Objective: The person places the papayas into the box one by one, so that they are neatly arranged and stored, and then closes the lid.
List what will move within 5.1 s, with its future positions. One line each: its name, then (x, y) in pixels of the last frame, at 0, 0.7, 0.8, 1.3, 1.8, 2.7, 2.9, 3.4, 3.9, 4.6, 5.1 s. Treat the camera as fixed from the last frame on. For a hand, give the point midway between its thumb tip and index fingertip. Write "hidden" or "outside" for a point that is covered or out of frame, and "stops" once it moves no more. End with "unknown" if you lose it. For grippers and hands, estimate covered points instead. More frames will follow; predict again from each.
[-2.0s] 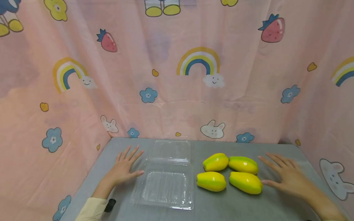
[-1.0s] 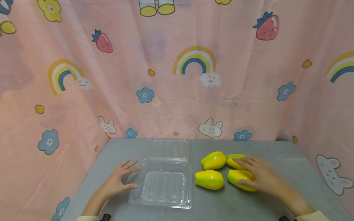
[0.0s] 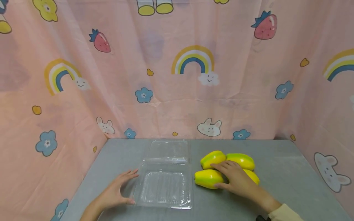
yellow-green papaya: (210, 179) (210, 179) (209, 179) (210, 180) (212, 178) (208, 172) (205, 172) (195, 169) (184, 169) (175, 167) (170, 167)
right hand: (216, 174) (215, 177) (215, 177) (216, 177) (219, 176) (216, 170) (212, 170) (203, 167) (191, 167) (182, 166) (178, 166)

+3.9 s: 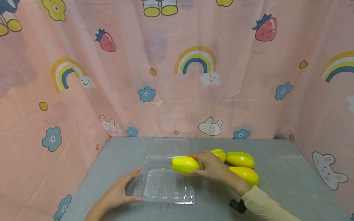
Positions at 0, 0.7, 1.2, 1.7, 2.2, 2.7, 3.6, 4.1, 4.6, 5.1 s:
yellow-green papaya: (186, 166) (177, 165) (172, 165) (167, 166) (163, 167) (160, 167) (158, 169) stops
right hand: (193, 164) (184, 164) (180, 163) (175, 164) (172, 165) (169, 166) (167, 169) stops

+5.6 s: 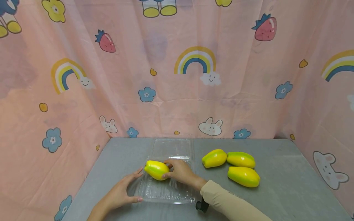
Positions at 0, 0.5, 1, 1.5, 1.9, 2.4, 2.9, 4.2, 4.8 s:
right hand: (167, 169) (167, 170) (168, 170) (170, 168) (176, 167) (190, 162) (208, 155) (220, 152) (220, 154)

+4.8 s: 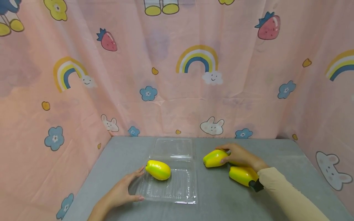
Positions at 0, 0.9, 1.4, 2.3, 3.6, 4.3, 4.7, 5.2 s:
yellow-green papaya: (216, 158) (214, 158) (210, 155) (199, 157) (186, 161) (180, 161) (179, 164) (179, 165)
right hand: (222, 153) (221, 154) (218, 151) (206, 152) (194, 157) (190, 160) (188, 161) (188, 163)

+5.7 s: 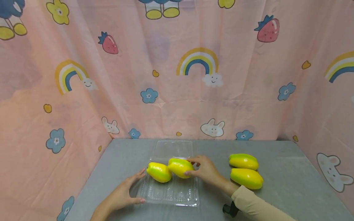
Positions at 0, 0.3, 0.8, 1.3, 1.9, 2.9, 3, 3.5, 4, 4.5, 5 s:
right hand: (189, 166) (189, 167) (189, 169) (189, 170) (189, 170) (190, 170) (190, 170) (192, 169) (199, 170) (209, 168) (224, 166)

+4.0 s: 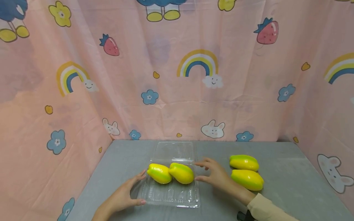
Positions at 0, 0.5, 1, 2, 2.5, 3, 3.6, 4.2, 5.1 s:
yellow-green papaya: (248, 180) (248, 180) (248, 180) (248, 180) (248, 180) (247, 178) (246, 179) (245, 179) (239, 178)
right hand: (199, 171) (210, 169) (224, 167) (249, 172) (254, 175) (255, 177) (255, 177) (254, 177) (248, 178)

